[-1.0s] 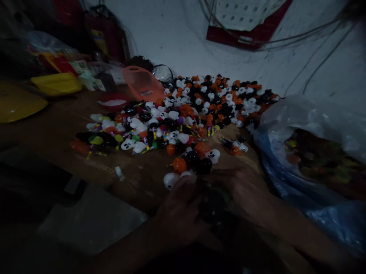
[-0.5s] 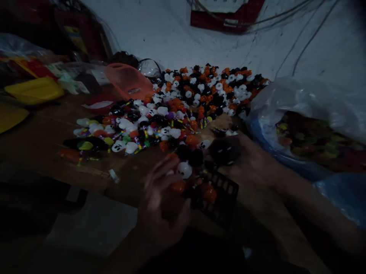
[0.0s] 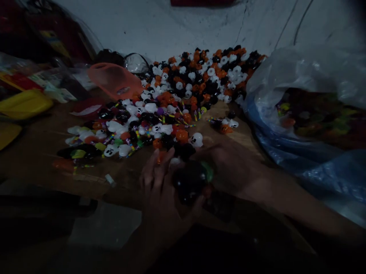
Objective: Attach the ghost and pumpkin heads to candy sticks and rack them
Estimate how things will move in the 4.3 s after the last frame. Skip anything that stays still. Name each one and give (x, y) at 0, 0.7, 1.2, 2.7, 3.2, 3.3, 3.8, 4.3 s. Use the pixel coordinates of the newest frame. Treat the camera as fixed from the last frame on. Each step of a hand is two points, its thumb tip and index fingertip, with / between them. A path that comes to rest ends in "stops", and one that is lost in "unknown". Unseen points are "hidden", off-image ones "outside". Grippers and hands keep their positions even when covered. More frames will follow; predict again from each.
black-headed candy stick with green collar: hidden (252, 165) hidden hidden (212, 151) (210, 156) (206, 152) hidden
left hand: (197, 193)/(187, 163) (193, 178)/(190, 162) (182, 166)/(181, 150) (191, 165)/(192, 153) (204, 147)/(208, 133) (200, 147)/(206, 139) (192, 147)/(201, 139) (197, 145)/(202, 141)

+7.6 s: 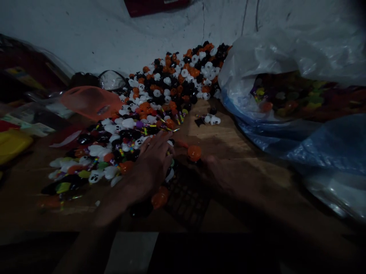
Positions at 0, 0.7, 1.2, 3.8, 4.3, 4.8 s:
orange pumpkin candy stick: (194, 153) (181, 159) (188, 156) (175, 156) stops
left hand: (170, 155)/(174, 151) (169, 153)/(173, 154) (168, 153)/(173, 155) (154, 214)/(142, 207) (158, 198)/(148, 182) (159, 192)/(148, 176)
right hand: (193, 165)/(188, 163) (186, 166)/(180, 163) (187, 165)/(187, 168) (205, 128)/(209, 124) (184, 187)/(180, 182) (175, 182)/(172, 176)

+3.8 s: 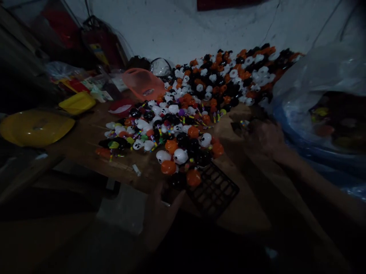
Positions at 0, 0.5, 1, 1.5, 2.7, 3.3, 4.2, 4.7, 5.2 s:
white ghost candy stick: (256, 127) (256, 127) (256, 127) (256, 127) hidden (219, 179) (221, 186) (204, 189) (206, 191)
black plastic grid rack: (213, 190) (213, 190) (213, 190) (213, 190) (213, 190) (213, 190) (213, 190) (212, 181) (214, 178)
left hand: (181, 190)/(171, 181) (195, 177)/(193, 161) (197, 173)/(195, 156) (195, 170)/(194, 151) (186, 185)/(181, 166) (195, 173)/(196, 161) (177, 200)/(179, 194) (187, 200)/(184, 191) (192, 196)/(193, 189)
right hand: (243, 132)/(248, 130) (216, 178)/(211, 172) (215, 169)/(212, 164) (210, 163)/(201, 147) (250, 152)/(250, 149) (237, 201)/(226, 186) (219, 205)/(216, 194) (197, 197)/(198, 193) (200, 200)/(200, 191)

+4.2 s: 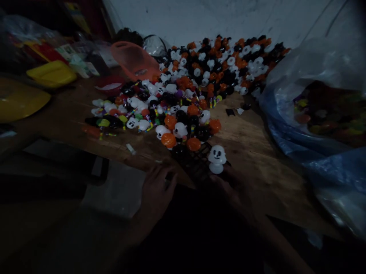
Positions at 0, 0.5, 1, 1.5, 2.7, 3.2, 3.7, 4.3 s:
white ghost candy stick: (217, 158) (203, 163) (204, 166) (199, 167) (202, 162) (201, 163) (201, 163) (198, 164)
black plastic grid rack: (200, 163) (206, 158) stops
left hand: (173, 175)/(175, 169) (182, 176)/(180, 168) (187, 173)/(188, 167) (186, 172)/(189, 171) (183, 162)/(180, 156) stops
right hand: (213, 176)/(211, 168) (193, 171)/(193, 169) (195, 175)/(196, 167) (195, 174)/(192, 170) (192, 172)/(194, 164) (192, 173)/(193, 165) stops

